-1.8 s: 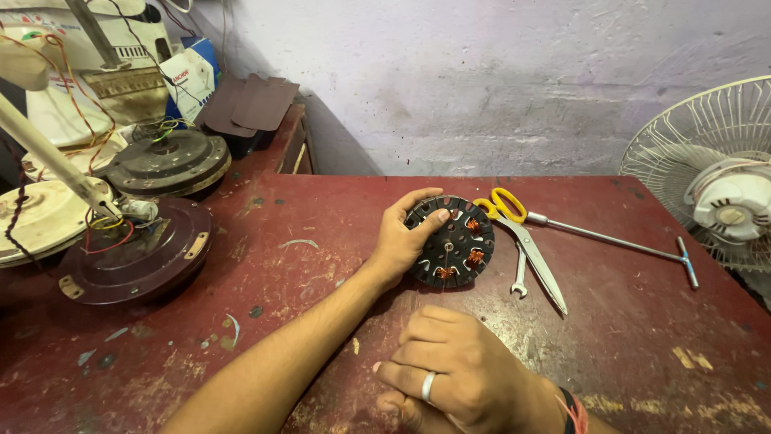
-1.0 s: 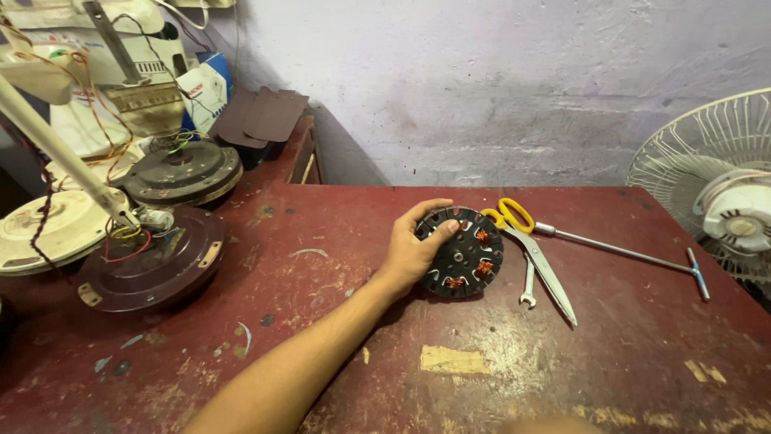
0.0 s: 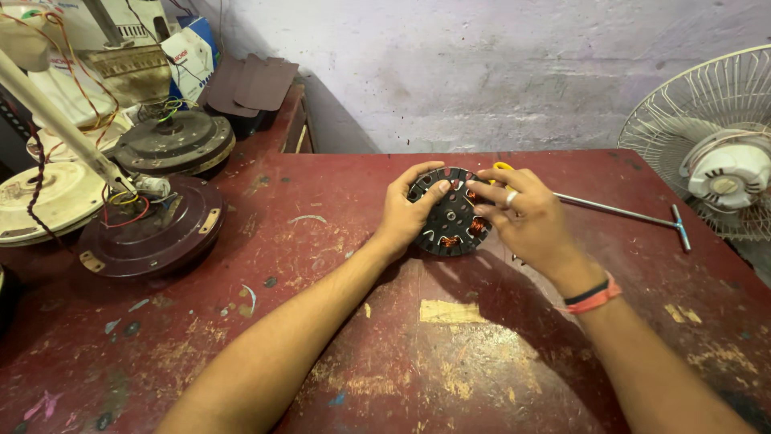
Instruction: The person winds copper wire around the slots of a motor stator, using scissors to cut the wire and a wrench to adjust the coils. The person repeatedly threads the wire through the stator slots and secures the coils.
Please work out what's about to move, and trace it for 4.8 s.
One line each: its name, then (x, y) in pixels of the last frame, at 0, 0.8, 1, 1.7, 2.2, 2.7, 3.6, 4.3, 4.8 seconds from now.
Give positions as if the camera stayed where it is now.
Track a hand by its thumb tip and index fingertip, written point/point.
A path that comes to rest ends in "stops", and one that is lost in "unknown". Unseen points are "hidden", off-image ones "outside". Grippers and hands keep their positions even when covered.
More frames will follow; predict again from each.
thin copper wire: (461, 253) (439, 222) (429, 248) (453, 210) (422, 259) (501, 194) (487, 193) (488, 192) (499, 273)
left hand: (446, 185)/(444, 167) (447, 185)/(445, 167) (447, 185)/(444, 168) (441, 183)/(440, 162) (427, 203)/(455, 191) (447, 189)/(454, 184) (446, 172)/(442, 165) (446, 169)/(436, 160) (449, 183)/(447, 165)
right hand: (478, 210)/(471, 184) (435, 275)/(416, 271) (393, 396)/(382, 379) (456, 209)/(463, 221) (418, 278)/(417, 272) (494, 185)/(498, 171) (487, 195)/(491, 190) (485, 193)/(493, 178) (481, 188)/(491, 174)

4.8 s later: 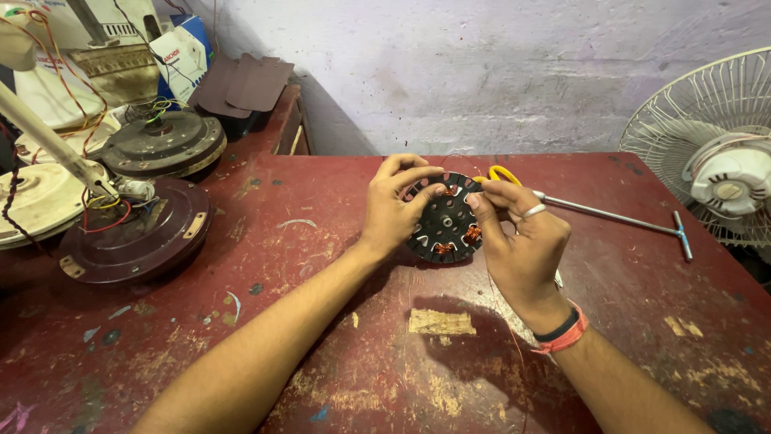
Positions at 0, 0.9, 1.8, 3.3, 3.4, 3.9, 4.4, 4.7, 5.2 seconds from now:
thin copper wire: (492, 283) (493, 295) (474, 296) (383, 274) (378, 284) (427, 267) (440, 235) (465, 287) (426, 236)
left hand: (441, 188)/(439, 169) (437, 189)/(440, 191) (433, 188)/(444, 191) (439, 195)/(442, 194) (441, 196)/(442, 194) (441, 196)/(443, 192) (438, 195)/(437, 186) (428, 185)/(438, 181) (438, 189)/(442, 188)
right hand: (473, 195)/(484, 181) (465, 209)/(465, 193) (464, 206)/(468, 200) (416, 274)/(404, 267) (407, 280)/(396, 283) outside (454, 250)/(441, 240) (455, 219)/(448, 203) (410, 287)/(393, 286)

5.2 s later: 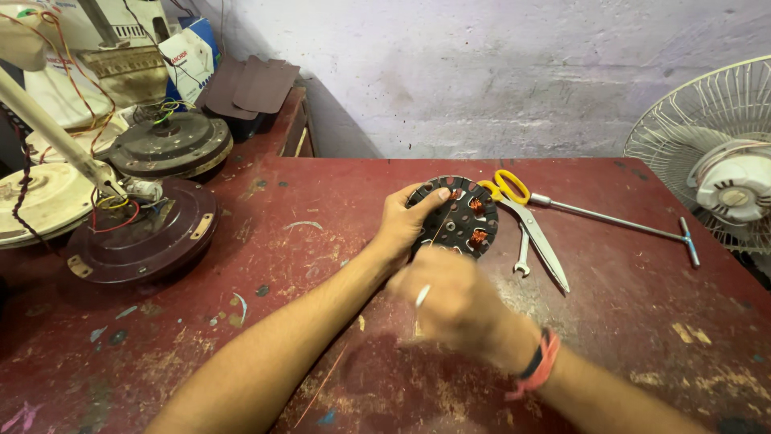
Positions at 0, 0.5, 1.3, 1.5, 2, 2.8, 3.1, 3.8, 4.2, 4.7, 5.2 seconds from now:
black round motor stator: (451, 223) (449, 223) (454, 217) (453, 222) (457, 224) (454, 223) (454, 222) (455, 221) (453, 221) (454, 207) (453, 223)
thin copper wire: (434, 239) (451, 276) (457, 263) (453, 272) (398, 297) (492, 156) (496, 159) (492, 162) (494, 294) (444, 269) (489, 282)
left hand: (444, 192)/(449, 191) (440, 191)/(443, 187) (431, 218)/(460, 185) (430, 218)/(464, 203) (452, 215)/(460, 203) (449, 198)/(432, 175) (453, 197)/(435, 173) (450, 192)/(449, 164) (451, 193)/(443, 175) (449, 194)/(447, 193) (454, 197)/(449, 167)
right hand: (417, 290)/(401, 288) (384, 391)/(387, 385) (454, 229)/(467, 234) (447, 241)/(455, 247) (401, 327)/(405, 323) (499, 203)/(488, 218) (496, 203)/(486, 220) (491, 203)/(484, 214) (481, 204)/(486, 190) (437, 249)/(420, 232) (476, 202)/(481, 201)

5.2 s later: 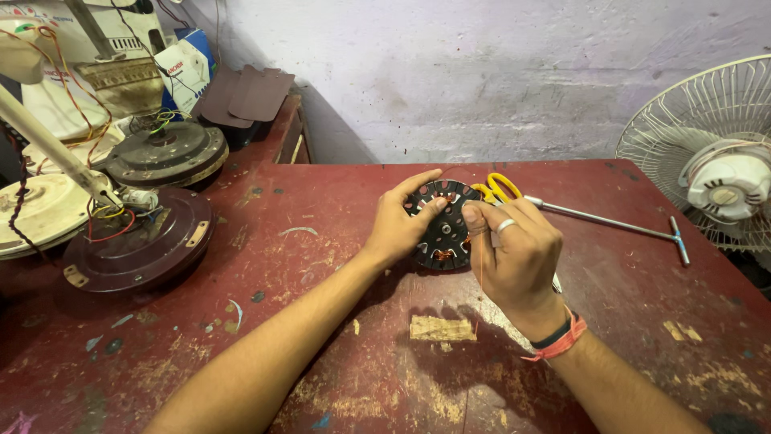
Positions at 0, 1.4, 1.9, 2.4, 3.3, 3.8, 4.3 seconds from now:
thin copper wire: (479, 283) (468, 298) (422, 311) (421, 324) (448, 308) (435, 242) (439, 227)
left hand: (446, 200)/(441, 171) (440, 200)/(441, 186) (440, 198)/(442, 190) (438, 204)/(435, 181) (439, 201)/(434, 185) (437, 201)/(434, 187) (429, 192)/(434, 189)
right hand: (465, 205)/(470, 204) (435, 240)/(446, 247) (403, 285)/(414, 280) (421, 288)/(404, 282) (427, 258)/(424, 259) (352, 431)/(353, 422) (411, 301)/(379, 266)

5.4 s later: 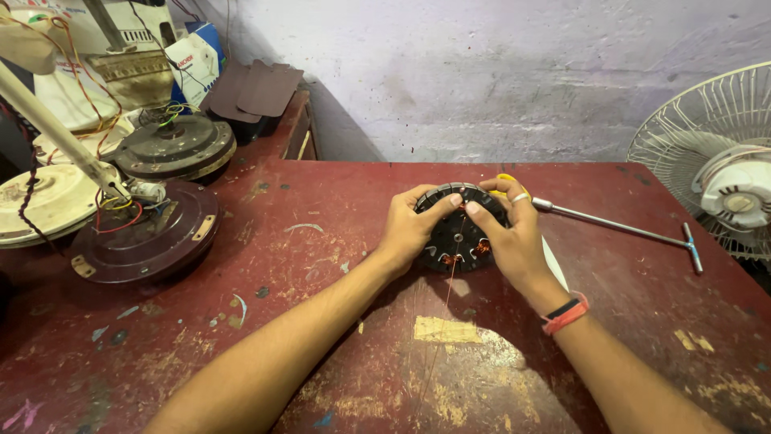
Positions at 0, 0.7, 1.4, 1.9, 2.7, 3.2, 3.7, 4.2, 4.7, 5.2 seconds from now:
thin copper wire: (451, 283) (436, 242) (447, 253) (439, 290) (441, 266) (495, 302) (496, 309) (489, 316) (485, 318) (461, 291)
left hand: (456, 198)/(457, 197) (446, 194)/(448, 196) (424, 194)/(432, 179) (422, 222)/(455, 203) (421, 224)/(452, 209) (438, 207)/(445, 194) (440, 196)/(438, 190) (442, 193)/(447, 177) (434, 208)/(453, 178) (445, 197)/(448, 176)
right hand: (471, 206)/(483, 184) (425, 275)/(416, 279) (453, 246)/(448, 240) (435, 257)/(435, 257) (442, 274)/(441, 283) (500, 210)/(492, 216) (495, 209)/(495, 206) (512, 206)/(503, 192) (504, 208)/(497, 192) (478, 223)/(464, 211)

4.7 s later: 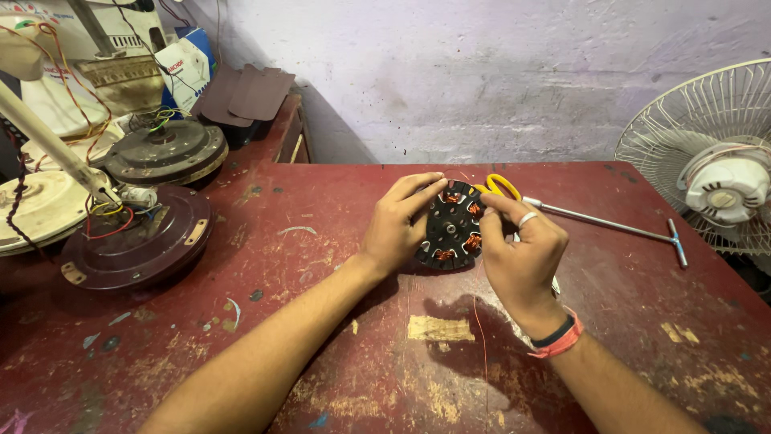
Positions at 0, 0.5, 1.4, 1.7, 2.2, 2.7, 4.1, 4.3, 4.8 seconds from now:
thin copper wire: (478, 316) (454, 289) (472, 289) (475, 290) (473, 292) (465, 290) (428, 281) (425, 293) (439, 281)
left hand: (427, 208)/(445, 179) (437, 198)/(441, 177) (449, 203)/(443, 188) (445, 203)/(447, 187) (443, 202)/(448, 195) (440, 201)/(445, 200) (435, 203)/(437, 202) stops
right hand: (494, 207)/(487, 192) (469, 222)/(456, 211) (464, 203)/(465, 187) (470, 198)/(472, 185) (466, 202)/(470, 192) (453, 213)/(459, 212) (376, 422)/(421, 417) (380, 427)/(405, 409) (398, 385)/(407, 381)

